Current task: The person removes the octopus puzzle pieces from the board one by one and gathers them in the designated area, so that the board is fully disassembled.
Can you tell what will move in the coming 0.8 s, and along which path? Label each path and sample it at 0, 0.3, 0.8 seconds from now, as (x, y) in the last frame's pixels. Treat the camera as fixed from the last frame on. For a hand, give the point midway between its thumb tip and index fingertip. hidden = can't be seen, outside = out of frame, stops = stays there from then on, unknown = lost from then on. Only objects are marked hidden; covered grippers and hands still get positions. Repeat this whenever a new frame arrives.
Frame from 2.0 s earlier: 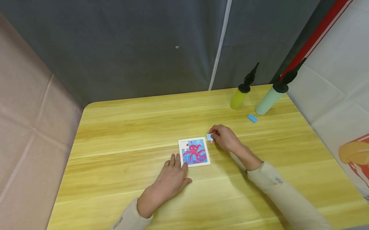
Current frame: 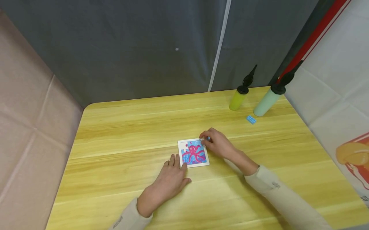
right hand: (201, 141) (195, 144) (189, 146)

